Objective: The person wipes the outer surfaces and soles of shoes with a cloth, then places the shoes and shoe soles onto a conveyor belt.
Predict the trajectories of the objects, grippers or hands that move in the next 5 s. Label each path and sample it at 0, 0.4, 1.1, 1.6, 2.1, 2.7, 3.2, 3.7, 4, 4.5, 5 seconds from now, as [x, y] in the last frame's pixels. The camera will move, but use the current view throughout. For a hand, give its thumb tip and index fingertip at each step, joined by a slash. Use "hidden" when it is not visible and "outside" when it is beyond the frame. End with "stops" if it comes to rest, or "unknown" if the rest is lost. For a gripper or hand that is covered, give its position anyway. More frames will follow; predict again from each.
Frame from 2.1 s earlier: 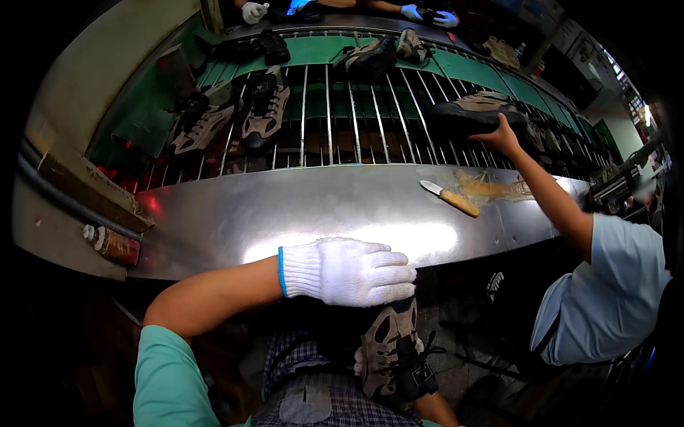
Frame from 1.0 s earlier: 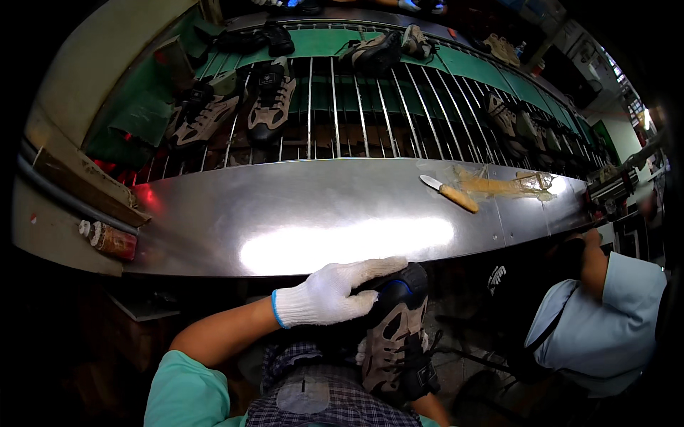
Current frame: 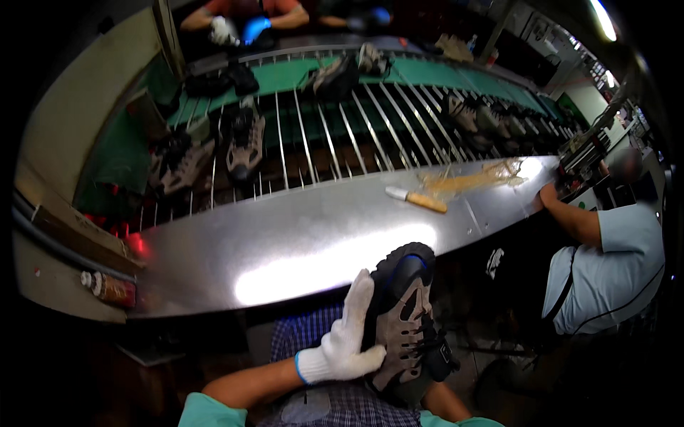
brown and black hiking shoe: [403, 320] [374, 331] [293, 345] [297, 336] [300, 345] [292, 346] [286, 341] [280, 356] [294, 359] [316, 368] [329, 329]
left hand: [377, 345]/[363, 277] [368, 313]/[381, 238] [272, 320]/[277, 269] [286, 306]/[284, 261] [302, 278]/[297, 271] [290, 263]/[283, 275] [238, 241]/[264, 253] [234, 266]/[253, 261] [251, 263]/[276, 259] [245, 316]/[286, 327] [314, 356]/[302, 300]
right hand: [388, 332]/[357, 332] [372, 319]/[352, 314] [353, 382]/[341, 345] [287, 265]/[283, 248] [332, 333]/[326, 285] [319, 333]/[309, 292] [283, 328]/[284, 278] [283, 305]/[276, 271] [274, 283]/[266, 252] [253, 402]/[272, 320] [348, 306]/[327, 290]

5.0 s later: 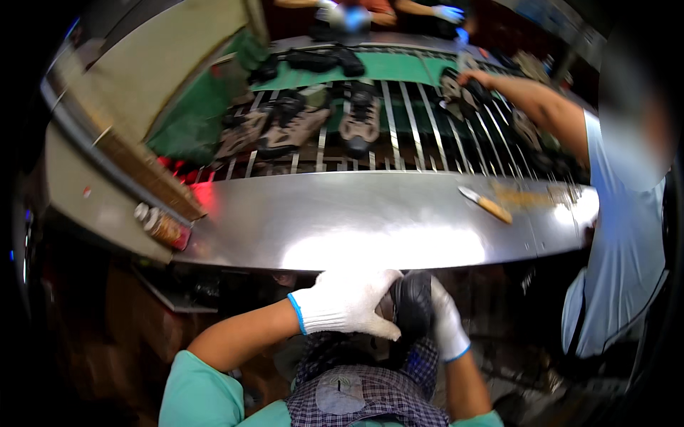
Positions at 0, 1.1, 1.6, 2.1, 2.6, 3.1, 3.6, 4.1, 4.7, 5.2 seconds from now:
brown and black hiking shoe: [408, 307] [420, 322] [415, 318] [414, 323] [412, 313] [351, 356] [365, 361] [413, 200] [419, 244] [356, 265]
left hand: [392, 331]/[389, 274] [418, 364]/[417, 321] [407, 363]/[395, 329] [409, 359]/[386, 325] [370, 327]/[360, 285] [354, 289]/[362, 318] [372, 300]/[376, 322] [411, 265]/[371, 189] [431, 289]/[438, 260] [385, 329]/[389, 323]
right hand: [431, 288]/[409, 271] [414, 385]/[434, 335] [418, 373]/[441, 317] [416, 380]/[442, 318] [412, 361]/[443, 299] [354, 401]/[364, 340] [382, 399]/[374, 317] [459, 210]/[465, 157] [486, 247]/[489, 221] [405, 277]/[424, 262]

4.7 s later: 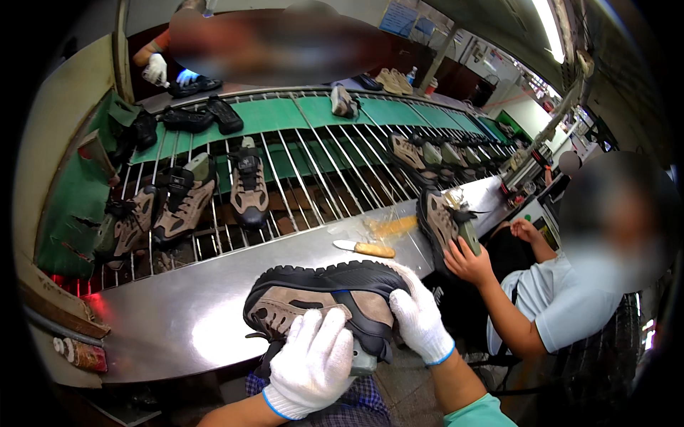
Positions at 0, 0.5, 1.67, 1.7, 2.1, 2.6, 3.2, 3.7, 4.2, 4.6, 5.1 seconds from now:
brown and black hiking shoe: [324, 307] [274, 336] [208, 309] [222, 313] [230, 309] [231, 315] [210, 317] [232, 259] [341, 170] [326, 150] [309, 125]
wooden-handled knife: [366, 249] [366, 249] [360, 247] [356, 249] [240, 294] [246, 295] [307, 261] [305, 264] stops
black rubber sole: [224, 114] [224, 114] [224, 114] [224, 114] [224, 114] [224, 114] [224, 114] [224, 114] [224, 114] [224, 114] [191, 126]
left hand: [350, 346]/[346, 327] [325, 384]/[326, 379] [194, 353]/[176, 348] [209, 361]/[187, 356] [228, 329]/[199, 282] [226, 334]/[201, 286] [177, 369]/[137, 349] [198, 321]/[177, 283] [141, 205]/[128, 183] [150, 166]/[145, 147] [152, 154]/[144, 145]
right hand: [387, 292]/[383, 264] [322, 336]/[334, 314] [362, 256]/[360, 248] [360, 252]/[356, 247] [244, 298]/[262, 286] [246, 303]/[264, 295] [303, 272]/[317, 259] [291, 249]/[288, 220] [335, 168]/[338, 148] [252, 137]/[252, 113] [214, 149]/[208, 141]

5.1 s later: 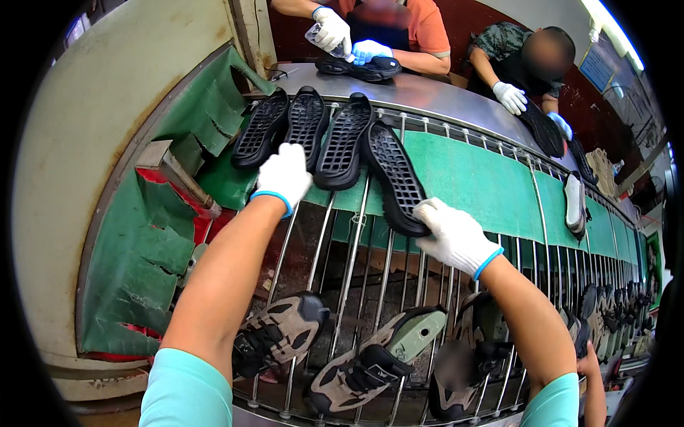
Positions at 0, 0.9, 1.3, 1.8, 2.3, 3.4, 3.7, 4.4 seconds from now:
black rubber sole: [397, 177] outside outside outside outside outside outside [288, 423]
black rubber sole: [306, 128] [224, 387] [262, 285] [284, 253] [230, 328] [189, 417] stops
brown and black hiking shoe: [468, 358] [468, 358] [468, 358] [468, 358] [468, 358] [478, 334] [482, 387] outside
left hand: [306, 176]/[294, 155] [234, 416]/[212, 401] [260, 325]/[255, 286] [282, 305]/[257, 249] [229, 393]/[206, 378] outside outside [282, 403]/[272, 369]
right hand: [425, 239]/[419, 218] outside outside outside outside [509, 312]/[517, 307] [539, 379]/[529, 357] outside

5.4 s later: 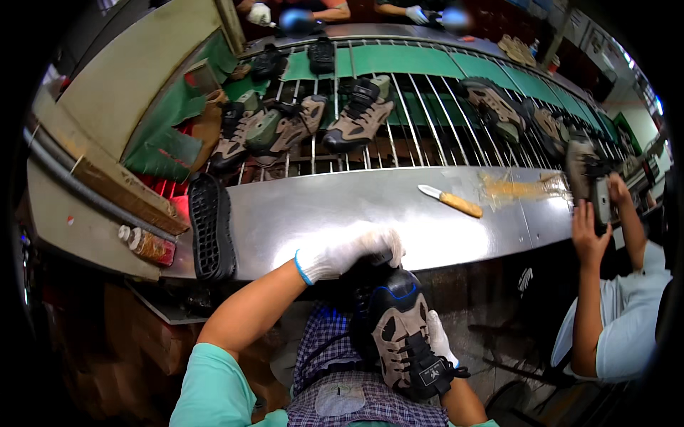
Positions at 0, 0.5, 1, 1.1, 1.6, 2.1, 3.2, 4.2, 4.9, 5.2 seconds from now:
black rubber sole: [369, 304] [361, 319] [358, 323] [358, 324] [378, 271] [369, 273] [372, 311] [363, 324] [387, 308] [387, 316]
brown and black hiking shoe: [406, 336] [398, 334] [398, 336] [397, 336] [397, 334] [386, 331] [409, 332] [399, 330] [404, 336] [404, 344]
left hand: [391, 249]/[392, 262] [403, 271]/[394, 277] [408, 282]/[400, 279] [407, 281]/[399, 278] [402, 286]/[400, 274] [352, 285]/[355, 274] [399, 272]/[422, 260] [374, 282]/[410, 260] [378, 312]/[408, 268] [375, 326]/[401, 274]
right hand: [428, 309]/[402, 301] [418, 308]/[390, 308] [417, 311]/[393, 308] [416, 311]/[393, 308] [413, 313]/[393, 309] [400, 321]/[385, 317] [438, 312]/[406, 312] [430, 309]/[403, 308] [444, 317]/[418, 307] [441, 322]/[414, 312]

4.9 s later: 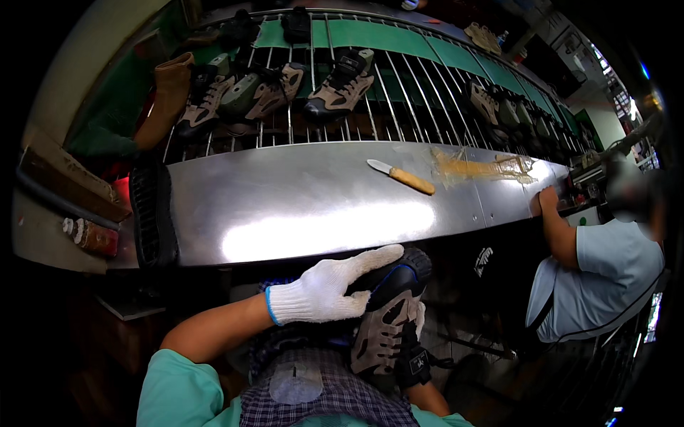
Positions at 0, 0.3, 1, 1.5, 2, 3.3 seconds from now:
black rubber sole: [366, 290] [366, 300] [352, 280] [332, 281] [325, 274] [323, 291]
brown and black hiking shoe: [389, 320] [389, 328] [381, 313] [357, 319] [283, 313] [283, 313]
left hand: [363, 297]/[391, 248] [358, 311]/[383, 255] [383, 316]/[385, 222] [356, 313]/[366, 286] [260, 271]/[275, 210] [272, 266]/[280, 231]
right hand: [420, 297]/[392, 288] [418, 302]/[389, 293] [399, 292]/[371, 285] [373, 289]/[346, 283] [327, 360]/[330, 313] [325, 319]/[324, 260]

